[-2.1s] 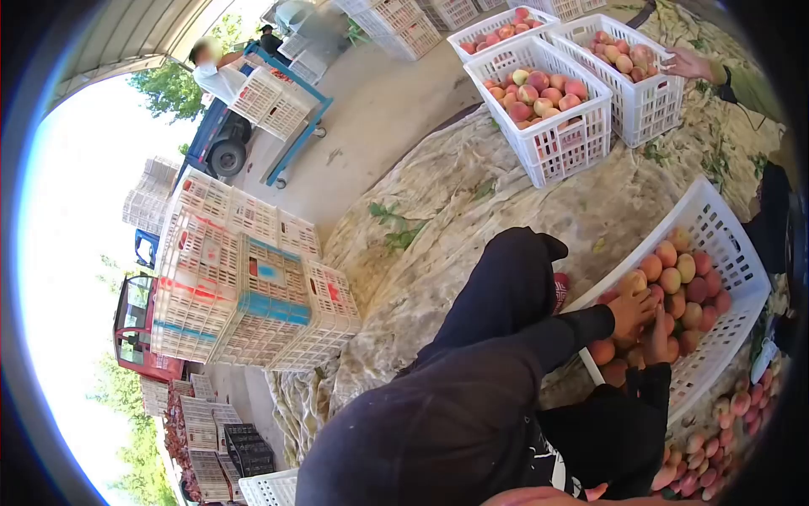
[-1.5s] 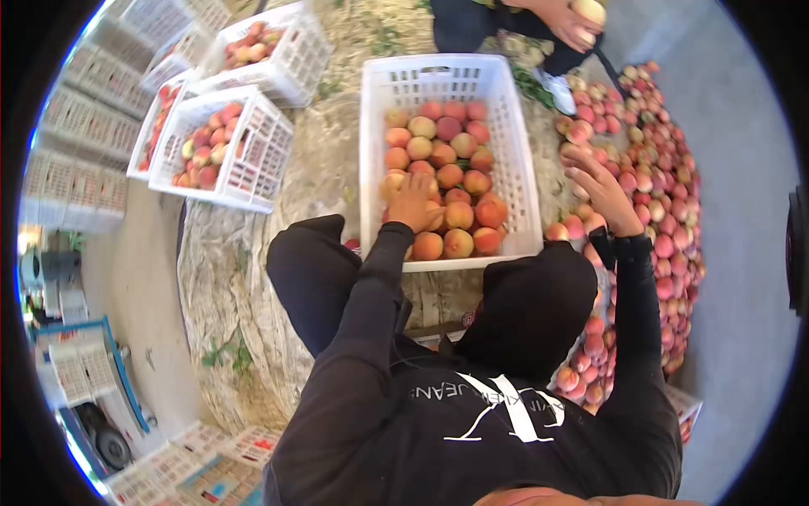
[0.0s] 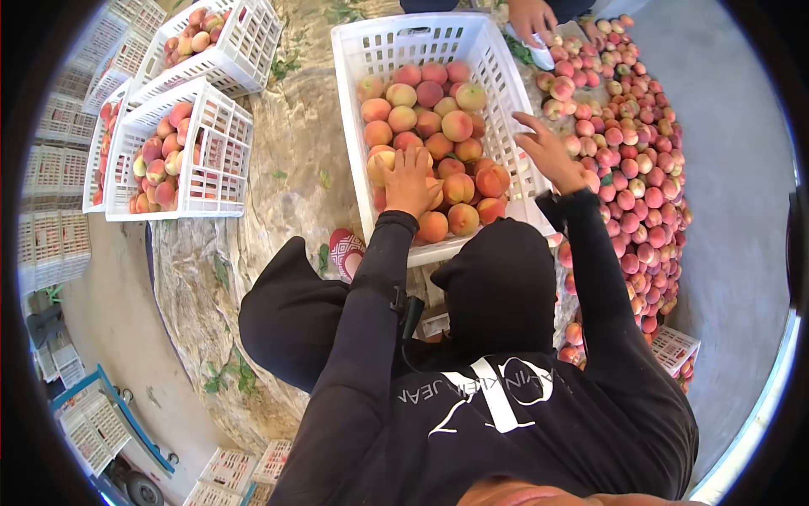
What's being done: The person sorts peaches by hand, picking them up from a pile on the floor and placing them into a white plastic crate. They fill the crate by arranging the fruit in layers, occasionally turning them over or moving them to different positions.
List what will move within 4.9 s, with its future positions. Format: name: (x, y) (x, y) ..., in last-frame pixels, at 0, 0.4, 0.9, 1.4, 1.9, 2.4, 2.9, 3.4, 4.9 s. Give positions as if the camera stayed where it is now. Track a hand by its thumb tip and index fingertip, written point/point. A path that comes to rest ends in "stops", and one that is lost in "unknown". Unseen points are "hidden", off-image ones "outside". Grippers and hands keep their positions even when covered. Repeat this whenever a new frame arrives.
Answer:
yellow-orange peach: (458, 125) (449, 122) (443, 153) (448, 163) stops
yellow peach with pink blush: (470, 96) (470, 96) (470, 96) (470, 96) (462, 95) (476, 154) (473, 155) (501, 153) (483, 148)
left hand: (438, 184)/(424, 148) (436, 186)/(425, 148) (436, 185)/(424, 149) (451, 187)/(448, 144) (453, 180)/(447, 146) (452, 181)/(445, 148) (456, 179)/(448, 145) stops
right hand: (516, 138)/(513, 115) (449, 130)/(443, 110) (440, 168)/(434, 141) (442, 172)/(433, 149) (459, 103)/(454, 86) (473, 161)/(477, 135) (477, 171)/(480, 136) (524, 154)/(522, 127) (580, 249)/(595, 246)

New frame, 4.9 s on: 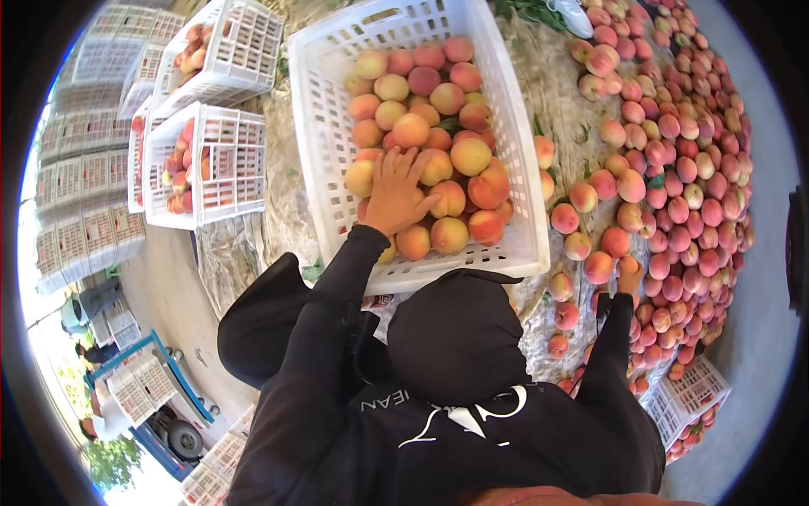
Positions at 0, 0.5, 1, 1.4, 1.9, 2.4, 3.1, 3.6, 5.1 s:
orange-pink peach: (628, 266) (456, 153) (299, 155) (299, 155) (320, 118) (357, 109) (353, 110) (352, 140) (352, 140)
orange peach: (411, 129) (411, 129) (399, 127) (390, 126) (395, 171) (395, 171) (395, 171) (395, 171) hidden
red and yellow peach: hidden hidden hidden hidden (408, 93) (408, 93) (417, 109) (407, 122) hidden
left hand: (436, 195)/(427, 152) (434, 194)/(422, 153) (433, 196)/(420, 159) (434, 199)/(420, 153) (360, 115)/(364, 101) (374, 123)/(363, 117) (375, 122)/(363, 124) (401, 140)/(387, 115) (437, 159)/(420, 124)
right hand: (619, 260)/(638, 258) (510, 139)/(493, 113) (364, 134)/(361, 125) (382, 121)/(393, 110) (383, 146)/(378, 123) (390, 151)/(387, 128) (423, 102)/(432, 80) (411, 131)/(420, 108) (438, 150)/(439, 142)

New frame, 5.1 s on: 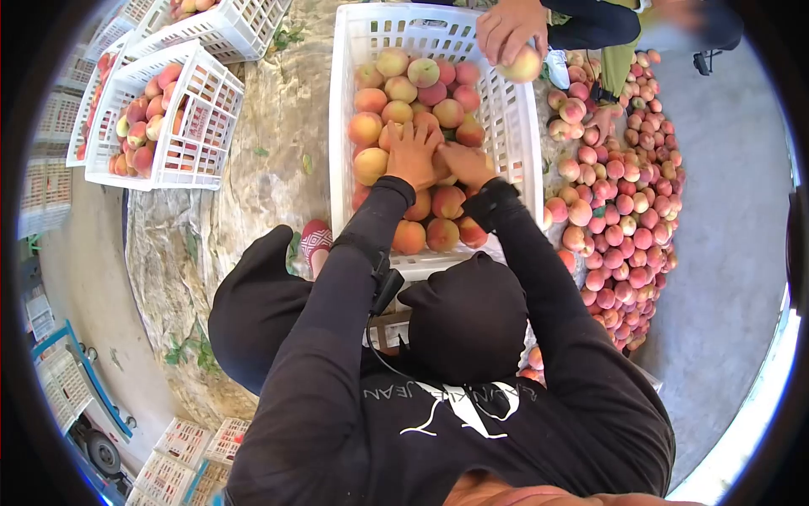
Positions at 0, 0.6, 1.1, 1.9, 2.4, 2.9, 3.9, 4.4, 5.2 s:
red peach: hidden hidden hidden (474, 64) (474, 64) (468, 68) (480, 140) stops
left hand: (445, 163)/(438, 129) (453, 162)/(440, 124) (461, 185)/(470, 154) (456, 182)/(467, 154) (476, 159)/(463, 119) (473, 161)/(461, 121) (477, 157)/(460, 128) (467, 160)/(458, 129) (468, 164)/(454, 127)
right hand: (440, 157)/(439, 149) (461, 161)/(462, 143) (444, 118)/(451, 96) (451, 123)/(452, 117) (459, 109)/(454, 112) (464, 66)/(464, 57) (491, 143)/(476, 127) (476, 149)/(474, 132) (485, 120)/(478, 103)

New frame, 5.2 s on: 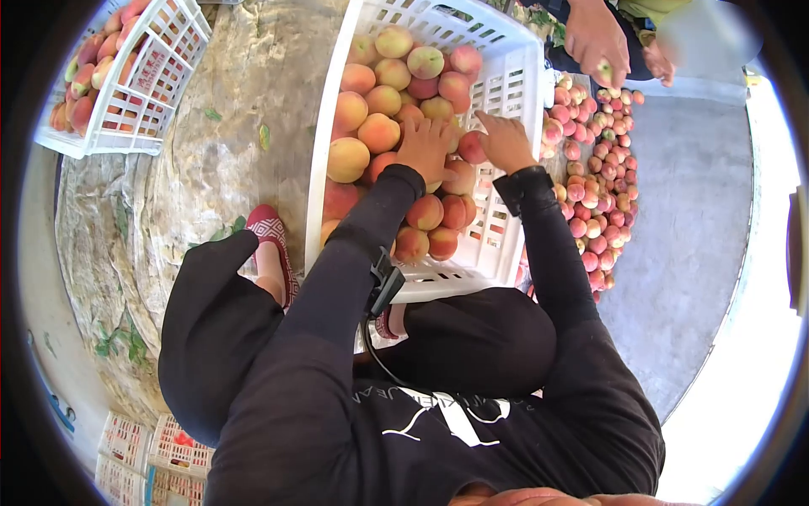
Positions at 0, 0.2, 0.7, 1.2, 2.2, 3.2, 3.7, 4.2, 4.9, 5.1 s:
pink peach: hidden hidden (485, 86) (460, 59) (458, 84) (458, 83) (461, 82) (449, 107) hidden hidden
left hand: (452, 173)/(447, 131) (451, 172)/(449, 130) (462, 166)/(450, 120) (466, 171)/(451, 132) (462, 173)/(452, 130) (464, 171)/(460, 126) (441, 148)/(451, 114) (439, 147)/(450, 117) (451, 115)/(456, 88) (455, 120)/(455, 93)
right hand: (482, 132)/(479, 112) (466, 148)/(467, 132) (459, 149)/(464, 124) (454, 64)/(467, 48) (461, 85)/(472, 78) (423, 91)/(415, 92) (456, 79)/(444, 81) (448, 96)/(453, 89) (469, 95)/(463, 86) (462, 69)/(464, 57)

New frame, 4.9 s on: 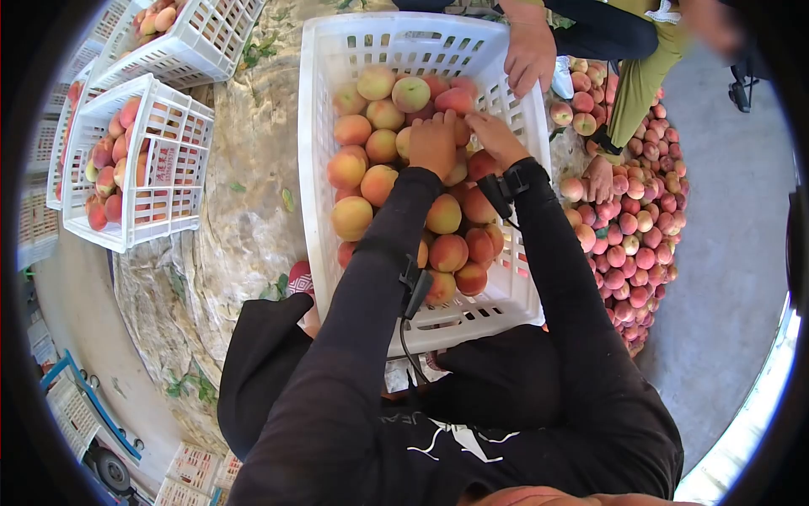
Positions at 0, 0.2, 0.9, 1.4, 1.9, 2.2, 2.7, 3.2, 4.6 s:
pink and cream peach: hidden hidden hidden hidden (443, 100) (443, 100) (446, 102) (459, 104) (444, 70)
pale green peach: (411, 94) (411, 94) (411, 94) (411, 94) (411, 94) (411, 94) (411, 94) (411, 94) (432, 98)
left hand: (455, 143)/(451, 113) (459, 147)/(451, 119) (461, 145)/(445, 121) (458, 149)/(440, 121) (461, 155)/(459, 124) (458, 154)/(458, 126) (459, 153)/(463, 128) (462, 145)/(461, 118) (446, 112)/(423, 89)
right hand: (466, 117)/(461, 107) (450, 91)/(451, 76) (438, 102)/(446, 88) (473, 144)/(462, 117) (474, 114)/(477, 102) (459, 126)/(472, 110) (441, 104)/(448, 82) (466, 102)/(464, 87) (428, 76)/(443, 56)

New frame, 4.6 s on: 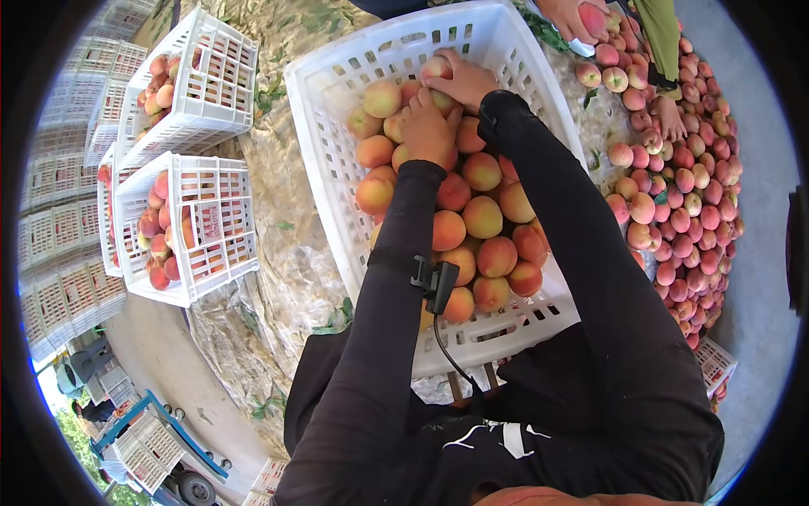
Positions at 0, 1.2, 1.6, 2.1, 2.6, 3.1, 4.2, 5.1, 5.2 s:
pale green peach: (440, 100) (436, 103) (435, 109) (430, 114) (432, 113) (430, 115) hidden hidden hidden
pink and yellow peach: hidden hidden hidden hidden hidden (377, 118) (354, 146) (352, 148) (350, 151)
left hand: (459, 110)/(428, 93) (455, 113)/(426, 76) (444, 124)/(420, 90) (399, 106)/(372, 80) (414, 174)/(395, 138) (431, 146)/(414, 105) (447, 135)/(447, 119) (458, 143)/(443, 118) (449, 143)/(435, 118)
right hand: (428, 78)/(438, 52) (444, 86)/(432, 70) (434, 112)/(432, 89) (433, 124)/(431, 95) (433, 124)/(429, 100) (435, 122)/(433, 92) (356, 154)/(342, 133) (361, 162)/(348, 137) (360, 162)/(343, 146)

